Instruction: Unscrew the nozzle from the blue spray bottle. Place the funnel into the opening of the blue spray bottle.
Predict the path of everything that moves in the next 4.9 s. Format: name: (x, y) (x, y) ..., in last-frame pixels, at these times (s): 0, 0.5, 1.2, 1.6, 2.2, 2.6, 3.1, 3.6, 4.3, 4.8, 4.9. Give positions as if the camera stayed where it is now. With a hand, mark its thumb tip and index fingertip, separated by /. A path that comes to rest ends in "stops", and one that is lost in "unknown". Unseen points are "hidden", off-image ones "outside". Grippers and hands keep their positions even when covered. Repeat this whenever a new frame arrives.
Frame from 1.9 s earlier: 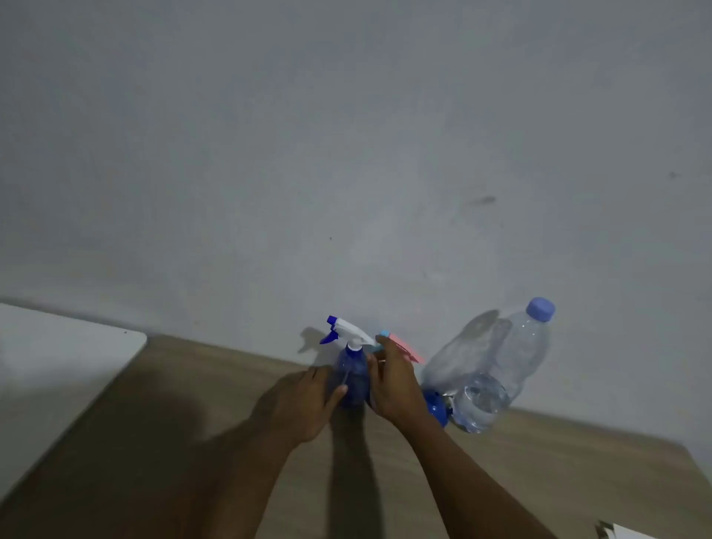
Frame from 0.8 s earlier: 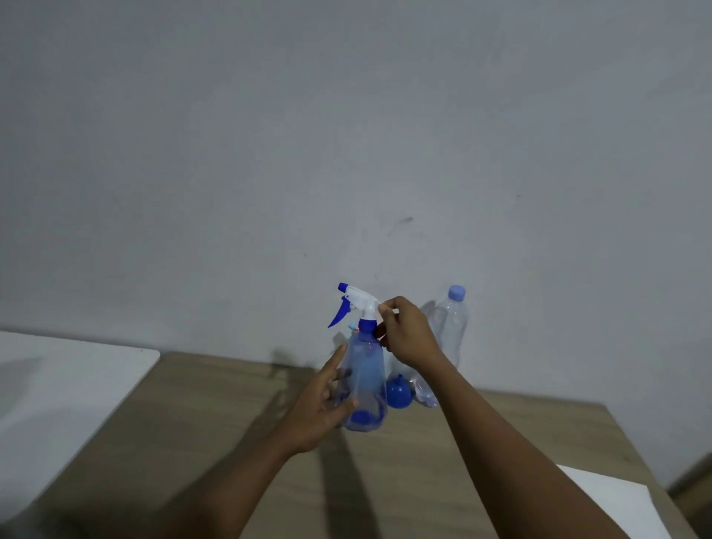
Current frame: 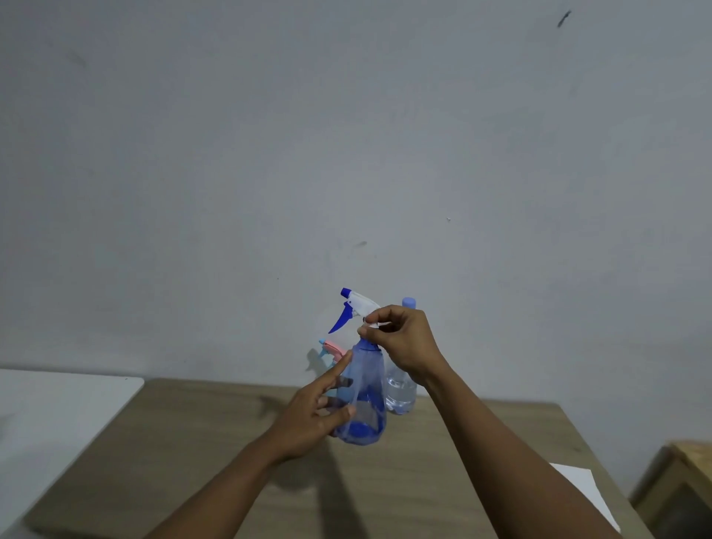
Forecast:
translucent blue spray bottle: (363, 395) (356, 393) (347, 390) (341, 385) (345, 381) (342, 378) (337, 388) (317, 429) (319, 461) stops
white and blue spray nozzle: (362, 304) (350, 303) (334, 303) (326, 297) (331, 298) (330, 299) (334, 292) (387, 329) (391, 428) (377, 427) (377, 427)
left hand: (358, 405)/(348, 355) (349, 404)/(343, 351) (344, 401)/(335, 351) (338, 396)/(330, 343) (341, 394)/(332, 345) (342, 392)/(332, 341) (335, 407)/(326, 355) (316, 451)/(307, 403) (317, 484)/(303, 441) (312, 482)/(299, 453) (312, 482)/(298, 454)
right hand: (363, 331)/(366, 323) (356, 331)/(361, 317) (346, 328)/(352, 315) (342, 323)/(346, 309) (348, 322)/(349, 309) (348, 316)/(348, 304) (353, 309)/(351, 295) (411, 350)/(409, 340) (412, 463)/(416, 453) (399, 429)/(405, 425) (382, 417)/(388, 410)

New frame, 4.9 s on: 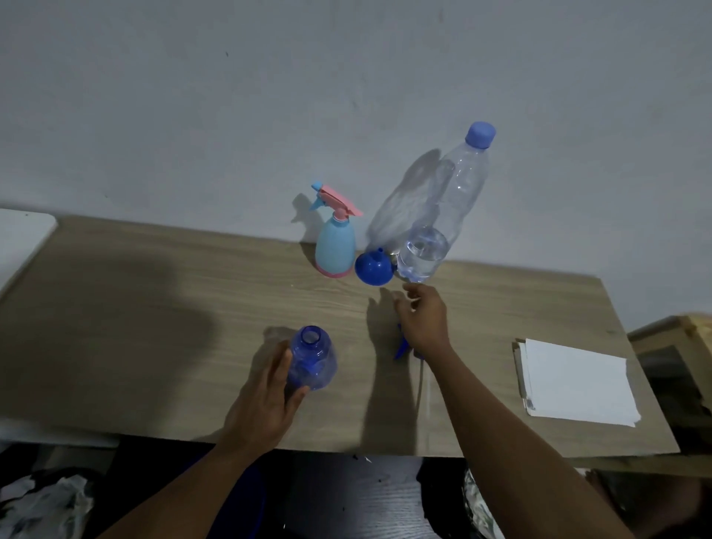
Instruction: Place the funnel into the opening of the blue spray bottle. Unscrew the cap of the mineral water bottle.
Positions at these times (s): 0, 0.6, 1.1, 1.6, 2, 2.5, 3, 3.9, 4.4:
translucent blue spray bottle: (313, 358) (312, 352) (312, 354) (311, 355) (310, 356) (308, 359) (308, 363) (305, 369) (341, 386)
blue plastic funnel: (375, 267) (366, 284) (354, 307) (354, 310) (349, 304) (366, 289) (333, 307) (309, 324) (309, 324)
left hand: (307, 382)/(286, 342) (307, 373)/(288, 344) (307, 374)/(287, 342) (305, 375)/(285, 340) (306, 377)/(287, 339) (305, 381)/(287, 338) (307, 383)/(291, 342) (300, 392)/(275, 346) (446, 328)/(425, 293)
right hand: (397, 298)/(405, 287) (367, 301)/(377, 268) (352, 326)/(379, 289) (351, 329)/(369, 304) (371, 317)/(366, 302) (385, 287)/(393, 272) (357, 307)/(366, 303) (373, 316)/(377, 325) (499, 248)/(496, 247)

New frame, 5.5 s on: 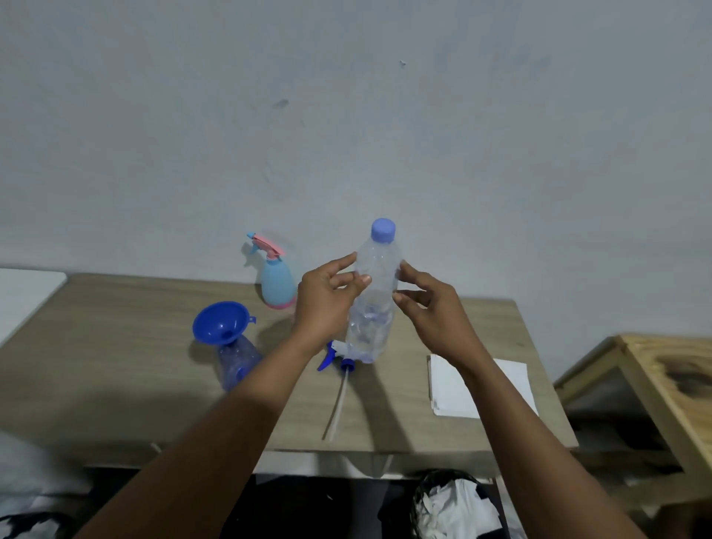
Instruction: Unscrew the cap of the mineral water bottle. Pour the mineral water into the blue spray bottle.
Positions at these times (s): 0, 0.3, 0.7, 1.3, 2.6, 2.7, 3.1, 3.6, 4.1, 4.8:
clear mineral water bottle: (374, 296) (381, 351) (378, 357) (377, 360) (378, 362) (377, 362) (376, 361) (375, 356) (382, 352) (322, 369)
light blue bottle cap: (383, 229) (392, 287) (385, 297) (386, 301) (385, 300) (385, 299) (384, 294) (301, 377) (295, 404) (277, 406)
left hand: (367, 275)/(355, 254) (376, 336)/(363, 310) (374, 323)/(358, 295) (386, 303)/(394, 282) (383, 304)/(392, 287) (381, 303)/(392, 285) (395, 300)/(385, 287) (307, 380)/(301, 382) (306, 417)/(292, 414) (219, 354)/(211, 306)
right hand: (397, 296)/(398, 261) (408, 354)/(405, 322) (379, 376)/(406, 321) (366, 366)/(388, 314) (377, 362)/(401, 302) (376, 362)/(400, 303) (374, 362)/(401, 303) (357, 371)/(408, 307) (362, 363)/(407, 307) (280, 370)/(294, 283)

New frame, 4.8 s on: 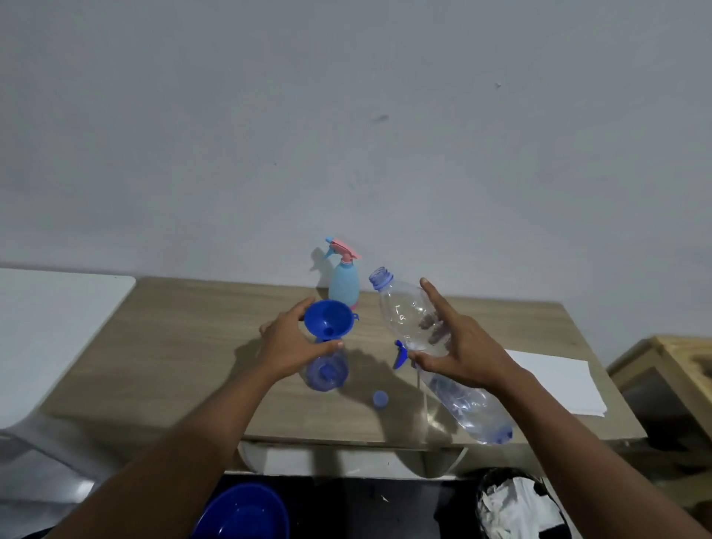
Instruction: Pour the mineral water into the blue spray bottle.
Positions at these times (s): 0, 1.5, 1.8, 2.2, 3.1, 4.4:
clear mineral water bottle: (439, 358) (442, 378) (444, 378) (446, 377) (475, 345) (487, 338)
left hand: (344, 344)/(321, 302) (338, 335)/(321, 296) (340, 336)/(321, 297) (341, 337)/(320, 296) (342, 340)/(324, 302) (326, 356)/(305, 312)
right hand: (411, 357)/(424, 277) (398, 367)/(379, 291) (400, 368)/(379, 293) (403, 367)/(383, 293) (450, 333)/(493, 272) (415, 350)/(415, 351)

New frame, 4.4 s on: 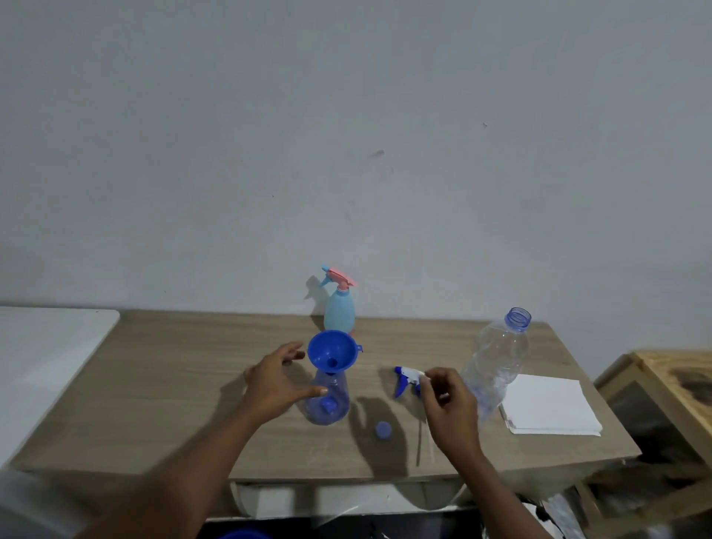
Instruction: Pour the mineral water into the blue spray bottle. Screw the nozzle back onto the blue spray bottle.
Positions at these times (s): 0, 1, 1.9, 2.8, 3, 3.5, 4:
translucent blue spray bottle: (328, 397) (328, 389) (330, 389) (329, 388) (331, 388) (341, 383) (361, 377)
white and blue spray nozzle: (411, 377) (411, 377) (405, 365) (388, 312) (387, 299) (391, 213) (437, 190)
blue plastic funnel: (333, 351) (385, 361) (374, 399) stops
left hand: (334, 390)/(308, 344) (329, 388)/(325, 364) (328, 390)/(324, 364) (336, 396)/(330, 362) (337, 391)/(329, 359) (348, 380)/(341, 347) (369, 366)/(364, 329)
right hand: (421, 380)/(422, 381) (409, 366)/(402, 369) (402, 385)/(420, 371) (397, 328)/(407, 315) (398, 316)/(407, 306) (399, 248)/(411, 225) (430, 227)/(447, 201)

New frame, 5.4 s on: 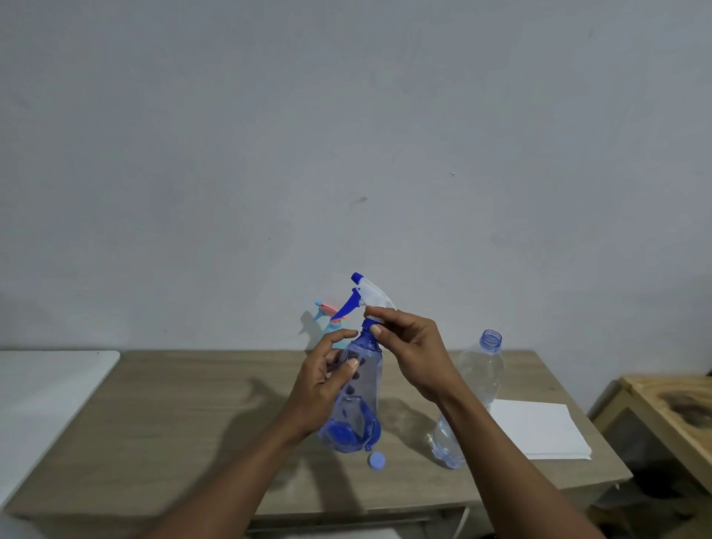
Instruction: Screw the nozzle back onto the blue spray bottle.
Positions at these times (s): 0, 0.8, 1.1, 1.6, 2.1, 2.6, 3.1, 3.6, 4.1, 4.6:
translucent blue spray bottle: (355, 395) (353, 397) (354, 394) (354, 391) (349, 385) (342, 381) (340, 380) (344, 377) (343, 380) (343, 386)
left hand: (358, 354)/(355, 331) (363, 372)/(359, 335) (367, 374)/(360, 336) (366, 373)/(356, 334) (363, 371)/(352, 331) (357, 366)/(347, 329) (350, 358)/(346, 329) (355, 355)/(351, 325) (353, 357)/(349, 328) (353, 362)/(348, 333)
right hand: (373, 326)/(365, 309) (381, 324)/(370, 312) (375, 325)/(366, 310) (369, 321)/(361, 303) (373, 313)/(358, 299) (369, 316)/(355, 296) (360, 318)/(350, 297) (364, 312)/(349, 299) (364, 315)/(349, 299) (363, 319)/(349, 299)

